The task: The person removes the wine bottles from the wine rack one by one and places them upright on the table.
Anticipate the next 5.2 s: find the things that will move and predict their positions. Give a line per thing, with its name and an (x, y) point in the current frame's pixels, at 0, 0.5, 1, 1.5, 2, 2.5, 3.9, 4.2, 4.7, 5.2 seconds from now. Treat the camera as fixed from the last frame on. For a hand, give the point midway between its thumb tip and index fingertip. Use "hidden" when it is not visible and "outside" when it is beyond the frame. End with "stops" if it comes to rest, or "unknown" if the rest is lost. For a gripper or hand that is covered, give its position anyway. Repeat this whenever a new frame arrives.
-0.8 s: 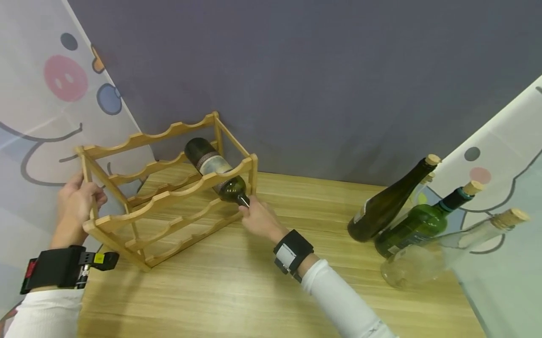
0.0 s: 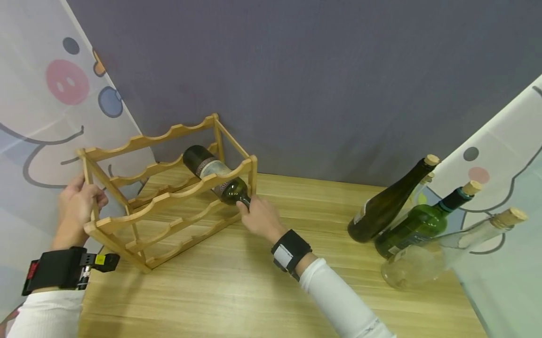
dark wine bottle with cream and maroon label: (217, 176) (219, 178) (223, 182) (226, 186) (232, 188) (235, 190) (258, 196) (265, 197) (270, 199) (279, 198)
right hand: (241, 210) (245, 212) (250, 216) (257, 215) (264, 216) (269, 216) (292, 220) (298, 219) (307, 220) (319, 218)

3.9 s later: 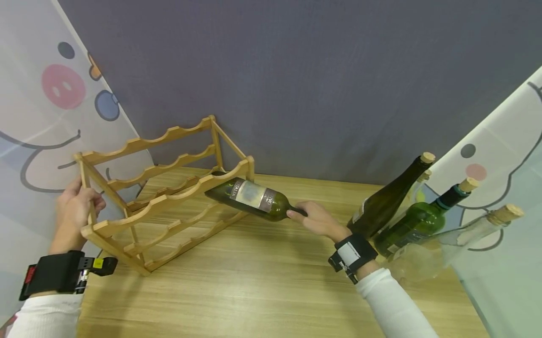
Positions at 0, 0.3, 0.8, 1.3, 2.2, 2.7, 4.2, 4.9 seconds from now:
dark wine bottle with cream and maroon label: (256, 197) (262, 198) (267, 199) (276, 198) (292, 196) (302, 189) (311, 172) (308, 185)
right hand: (290, 220) (296, 219) (305, 220) (316, 218) (338, 217) (349, 212) (342, 202) (333, 211)

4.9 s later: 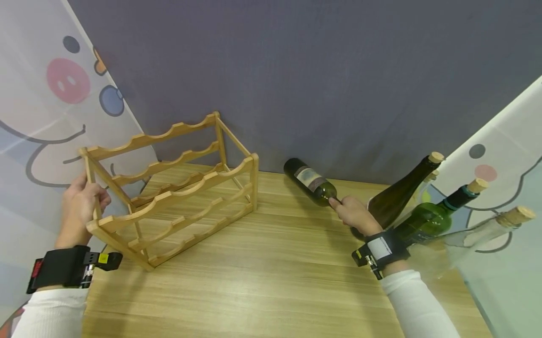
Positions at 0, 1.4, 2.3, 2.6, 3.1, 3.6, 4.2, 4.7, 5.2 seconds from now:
dark wine bottle with cream and maroon label: (313, 183) (307, 193) (305, 193) (306, 193) (306, 190) (309, 188) (309, 187) (312, 185) (305, 193)
right hand: (337, 210) (332, 219) (331, 214) (336, 201) (343, 187) (353, 175) (349, 177) (338, 179) (310, 193)

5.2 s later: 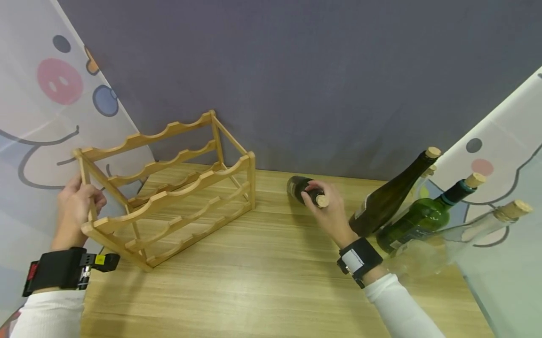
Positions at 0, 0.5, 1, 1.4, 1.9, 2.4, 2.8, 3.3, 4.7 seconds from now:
dark wine bottle with cream and maroon label: (302, 191) (303, 189) (304, 187) (303, 190) (300, 191) (298, 192) (298, 192) (302, 194) (327, 203)
right hand: (307, 191) (309, 187) (311, 168) (311, 161) (301, 157) (298, 156) (299, 158) (303, 160) (335, 171)

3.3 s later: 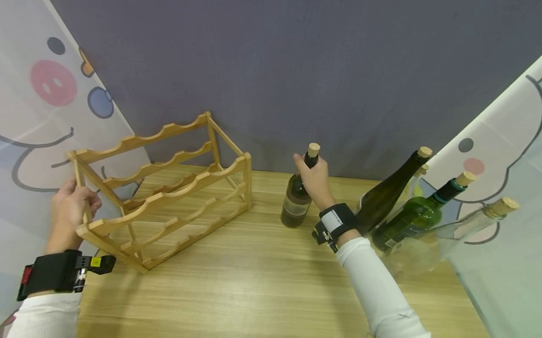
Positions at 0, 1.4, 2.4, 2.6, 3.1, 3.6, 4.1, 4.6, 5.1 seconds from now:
dark wine bottle with cream and maroon label: (298, 194) (323, 203) (343, 213) (350, 215) (359, 220) (370, 226) (380, 230) (387, 232) (391, 232)
right hand: (299, 161) (330, 171) (355, 181) (364, 184) (377, 188) (389, 194) (400, 198) (409, 200) (414, 200)

